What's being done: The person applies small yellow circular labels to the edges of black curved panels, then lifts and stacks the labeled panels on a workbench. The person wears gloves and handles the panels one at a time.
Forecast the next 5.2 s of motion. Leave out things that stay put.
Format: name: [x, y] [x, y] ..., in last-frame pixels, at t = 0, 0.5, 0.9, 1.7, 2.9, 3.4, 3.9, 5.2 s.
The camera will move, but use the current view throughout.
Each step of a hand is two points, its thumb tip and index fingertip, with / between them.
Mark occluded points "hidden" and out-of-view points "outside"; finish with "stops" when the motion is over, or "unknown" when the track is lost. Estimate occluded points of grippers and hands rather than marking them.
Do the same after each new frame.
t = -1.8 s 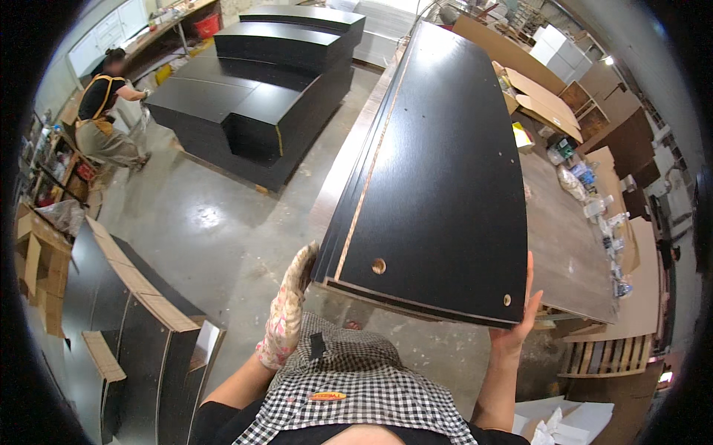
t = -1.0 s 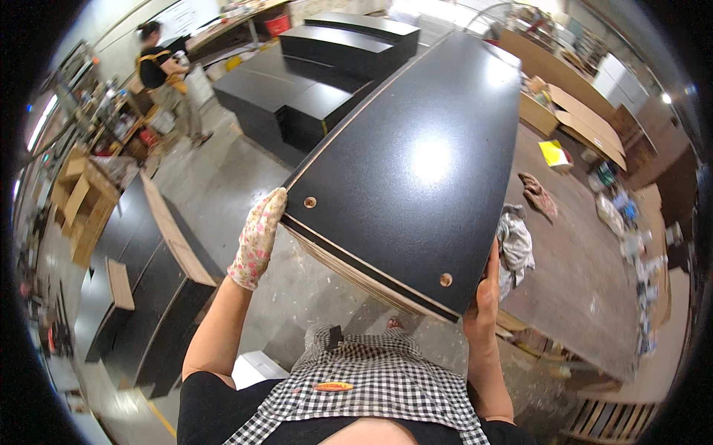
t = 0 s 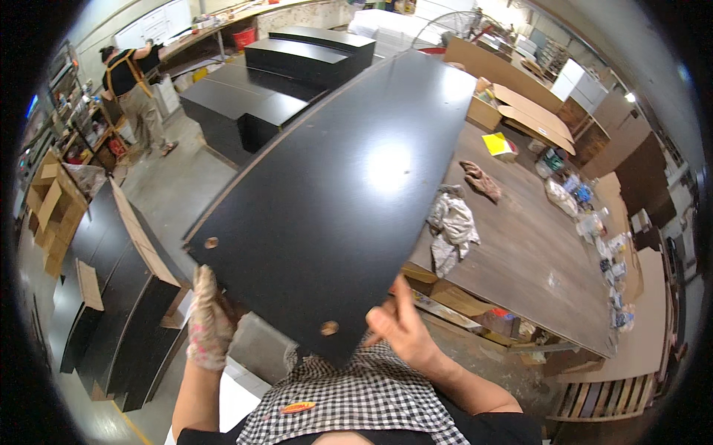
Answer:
bundle of black panels: [340, 189] [357, 170] [366, 158] [341, 179] [319, 194] [292, 244] [208, 282] [214, 123]
left hand: [203, 266]/[226, 253] [219, 305]/[226, 297] [207, 318]/[227, 335] [151, 303]/[169, 324] [132, 297]/[153, 304] unknown
right hand: [375, 311]/[388, 276] [466, 111]/[467, 105] [451, 76]/[462, 77] [468, 87]/[460, 99] [477, 77]/[478, 83] [387, 21]/[394, 38] [200, 99]/[217, 112] [326, 106]/[334, 122]

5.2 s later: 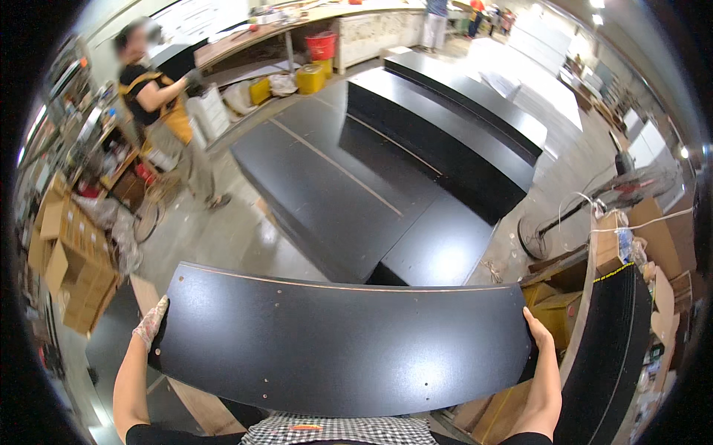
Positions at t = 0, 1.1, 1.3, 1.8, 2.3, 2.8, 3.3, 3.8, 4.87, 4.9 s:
bundle of black panels: [345, 345] [397, 221] [397, 223] [388, 260] [399, 228] [402, 189] [398, 177] [398, 175] [390, 171] [389, 172]
left hand: [163, 297]/[173, 310] [314, 136]/[313, 145] [315, 139]/[312, 149] [286, 170]/[283, 183] [328, 190]/[332, 202] [333, 165]/[337, 174] [334, 153]/[334, 162] [334, 148]/[335, 159] [309, 139]/[302, 142] [308, 140]/[301, 143]
right hand: [524, 309]/[519, 318] [519, 312]/[507, 323] [520, 314]/[509, 322] [511, 317]/[500, 328] [502, 330]/[490, 339] [503, 279]/[491, 292] [498, 266]/[487, 283] [497, 265]/[486, 282] [498, 263]/[493, 277] [498, 264]/[494, 278]

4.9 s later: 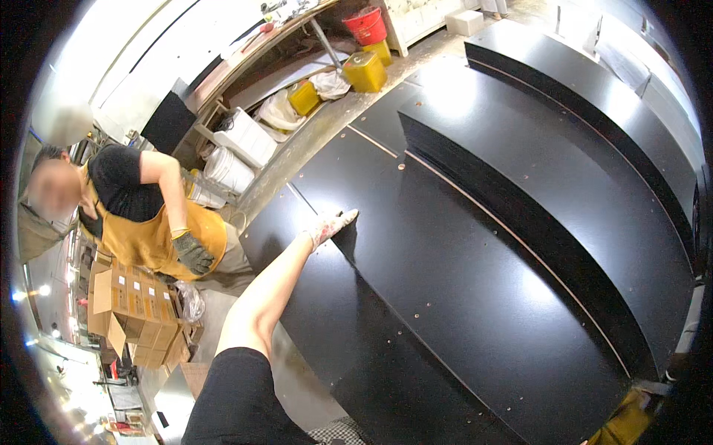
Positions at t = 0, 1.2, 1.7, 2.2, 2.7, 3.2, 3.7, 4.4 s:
bundle of black panels: [490, 295] [503, 305] [500, 310] [499, 309] [499, 309] [517, 339] [544, 358] [554, 347]
left hand: [351, 217]/[344, 214] [343, 201]/[338, 213] [357, 278]/[361, 282] [383, 291]/[391, 292] [382, 289]/[389, 290] [310, 254]/[327, 264] [455, 322]/[456, 337] [434, 298]/[437, 311]
right hand: [587, 440]/[578, 438] [589, 438]/[578, 441] outside outside [549, 443]/[546, 440] [540, 444]/[538, 436] outside/[532, 433] [585, 430]/[573, 408]

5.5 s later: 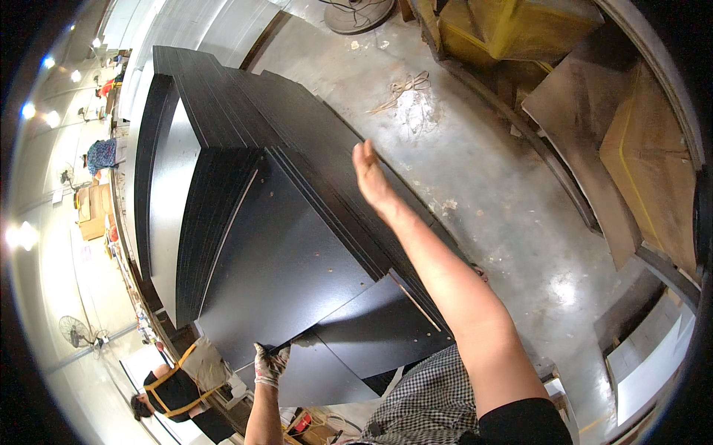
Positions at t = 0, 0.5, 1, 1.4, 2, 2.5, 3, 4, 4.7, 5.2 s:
bundle of black panels: [256, 278] [257, 280] [232, 303] [201, 336] [213, 328] [213, 325] [216, 326] [241, 312] [278, 357] [278, 357]
left hand: [253, 341]/[270, 334] [253, 344]/[269, 334] [264, 340]/[287, 334] [221, 353]/[224, 352] [226, 342]/[236, 345] [227, 343]/[236, 347] [228, 340]/[237, 345] [280, 340]/[280, 342] [390, 387]/[396, 373] [584, 105]/[549, 59]
right hand: [351, 152]/[363, 143] [329, 167]/[344, 155] [316, 210]/[345, 193] [344, 188]/[377, 200] [367, 175]/[397, 181] [381, 166]/[406, 169] [379, 166]/[408, 177] [379, 267]/[380, 261] [591, 386]/[592, 381] unknown

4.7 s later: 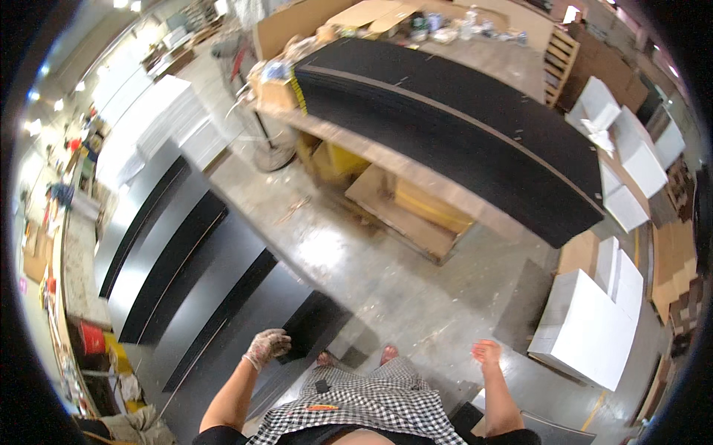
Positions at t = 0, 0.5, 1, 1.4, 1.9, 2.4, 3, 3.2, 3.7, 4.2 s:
bundle of black panels: [462, 95] [462, 95] [462, 95] [485, 109] [480, 112] [477, 125] [470, 146] [466, 152] [435, 178] [420, 180]
left hand: [278, 333]/[282, 329] [294, 159]/[295, 156] [375, 157]/[372, 150] [464, 207]/[459, 200] [554, 247]/[538, 237] [592, 242]/[557, 238] [582, 250]/[573, 247] [578, 268]/[565, 262] [588, 246]/[571, 247] [593, 238]/[578, 243]
right hand: [481, 342]/[480, 339] [605, 275]/[604, 269] [627, 216]/[626, 212] [596, 146]/[592, 146] [581, 143]/[587, 150] [580, 145]/[579, 150] [591, 172]/[590, 174] [596, 187]/[593, 184] [553, 125]/[548, 122] [541, 145]/[527, 139]

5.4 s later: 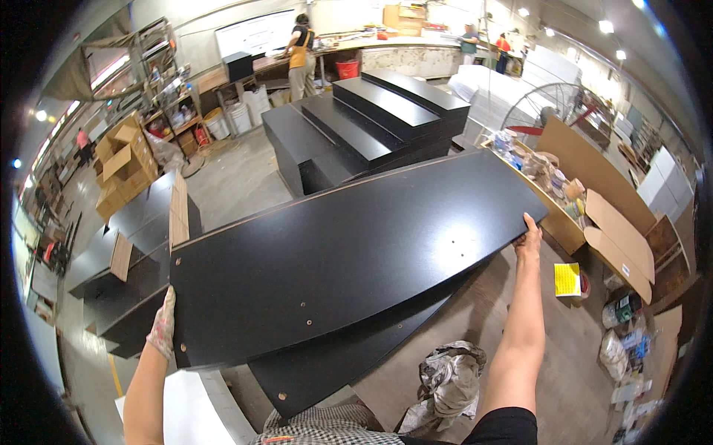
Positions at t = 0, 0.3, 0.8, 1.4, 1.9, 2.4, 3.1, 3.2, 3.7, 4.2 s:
bundle of black panels: [356, 250] [338, 281] [293, 321] [285, 315] [294, 317] [283, 328] [175, 294] [168, 286] [189, 240] [246, 183]
left hand: [170, 287]/[188, 294] [160, 272]/[177, 284] [143, 256]/[160, 268] [146, 261]/[158, 276] [145, 254]/[156, 266] [148, 242]/[166, 255] [122, 302]/[135, 308] [115, 310]/[127, 315] [108, 279]/[117, 286] [170, 182]/[173, 194]
right hand: [528, 214]/[530, 218] [539, 264]/[533, 263] [557, 374]/[542, 383] [557, 290]/[554, 297] unknown

